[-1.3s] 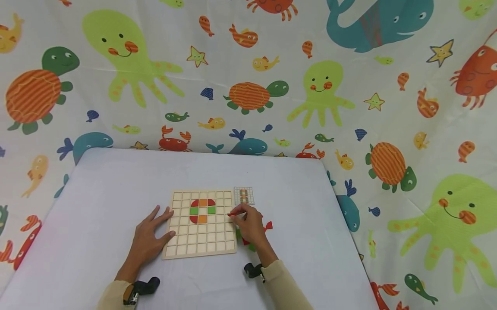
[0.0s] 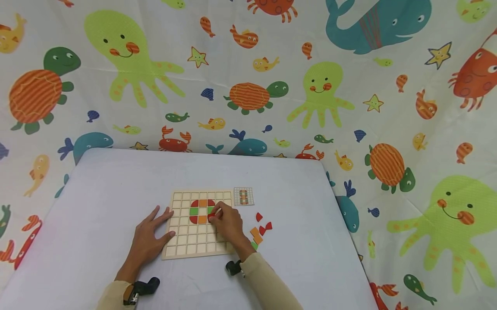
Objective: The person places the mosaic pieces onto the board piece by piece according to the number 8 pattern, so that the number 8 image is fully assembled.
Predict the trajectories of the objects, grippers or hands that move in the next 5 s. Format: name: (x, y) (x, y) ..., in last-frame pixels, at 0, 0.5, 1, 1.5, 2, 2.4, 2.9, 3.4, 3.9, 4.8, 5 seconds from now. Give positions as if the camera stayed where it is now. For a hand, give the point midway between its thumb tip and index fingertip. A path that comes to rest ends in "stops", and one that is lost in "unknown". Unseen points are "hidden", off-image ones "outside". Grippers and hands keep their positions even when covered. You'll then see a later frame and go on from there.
red quarter-circle tile: (259, 217) (259, 217) (259, 217) (259, 217) (259, 216) (259, 216) (259, 215) (251, 213) (232, 211) (203, 221) (204, 222)
right hand: (205, 217) (205, 219) (206, 204) (207, 202) (229, 202) (251, 206) (255, 217) (248, 214) (225, 212) (199, 220) (198, 221)

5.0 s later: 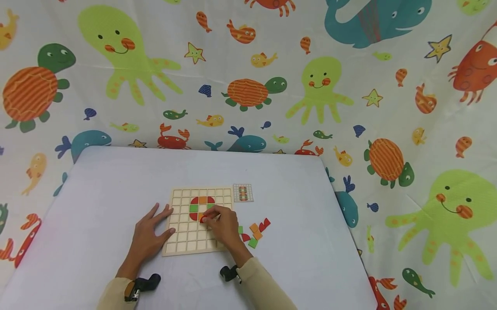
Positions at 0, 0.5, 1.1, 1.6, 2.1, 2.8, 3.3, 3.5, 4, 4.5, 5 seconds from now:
red quarter-circle tile: (203, 220) (193, 224) stops
right hand: (197, 218) (188, 221) (186, 224) (187, 223) (187, 223) (190, 221) (227, 216) (236, 220) (247, 224) (250, 229) (240, 224)

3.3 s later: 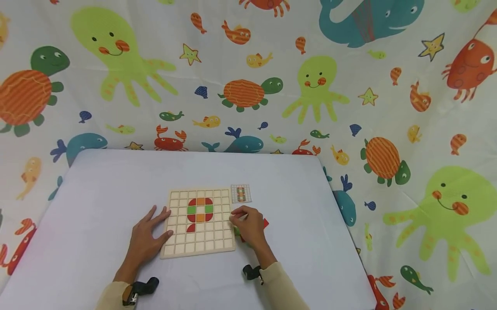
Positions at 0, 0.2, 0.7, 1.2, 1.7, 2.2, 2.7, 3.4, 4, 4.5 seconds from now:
orange square tile: (252, 228) (252, 228) (252, 228) (252, 229) (243, 226) (223, 220) (202, 222) (200, 226) stops
right hand: (225, 217) (234, 221) (245, 225) (248, 229) (238, 224) (219, 219) (198, 223) (195, 224) (228, 221) (241, 235)

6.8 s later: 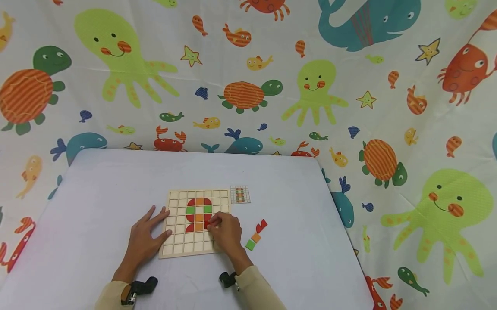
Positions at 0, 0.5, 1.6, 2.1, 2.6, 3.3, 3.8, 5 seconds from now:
green square tile: (236, 231) (236, 231) (236, 231) (237, 232) (233, 229) (200, 233) (190, 238) (189, 238)
right hand: (203, 225) (203, 227) (235, 227) (234, 234) (231, 229) (198, 233) (189, 236) (226, 234)

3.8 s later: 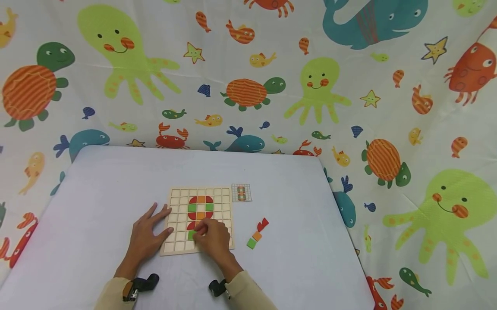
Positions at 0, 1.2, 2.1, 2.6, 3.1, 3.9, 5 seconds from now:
green square tile: (252, 243) hidden (251, 242) (251, 242) (251, 244) (249, 244) (212, 236)
right hand: (190, 234) (228, 232) (245, 243) (247, 244) (247, 244) (247, 245) (210, 236)

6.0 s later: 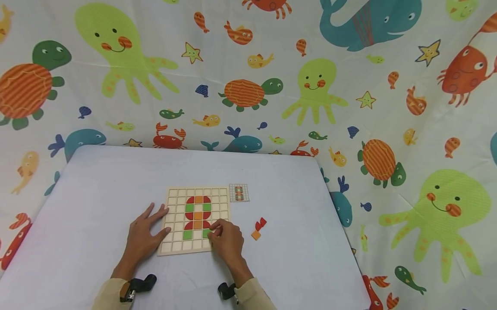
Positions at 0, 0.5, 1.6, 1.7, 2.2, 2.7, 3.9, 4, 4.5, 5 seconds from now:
red quarter-circle tile: (262, 222) (262, 222) (263, 221) (263, 222) (257, 223) (231, 225) (186, 244) stops
right hand: (204, 232) (214, 230) (258, 222) (259, 223) (255, 223) (227, 226) (183, 241) (183, 242) (186, 240) (217, 231)

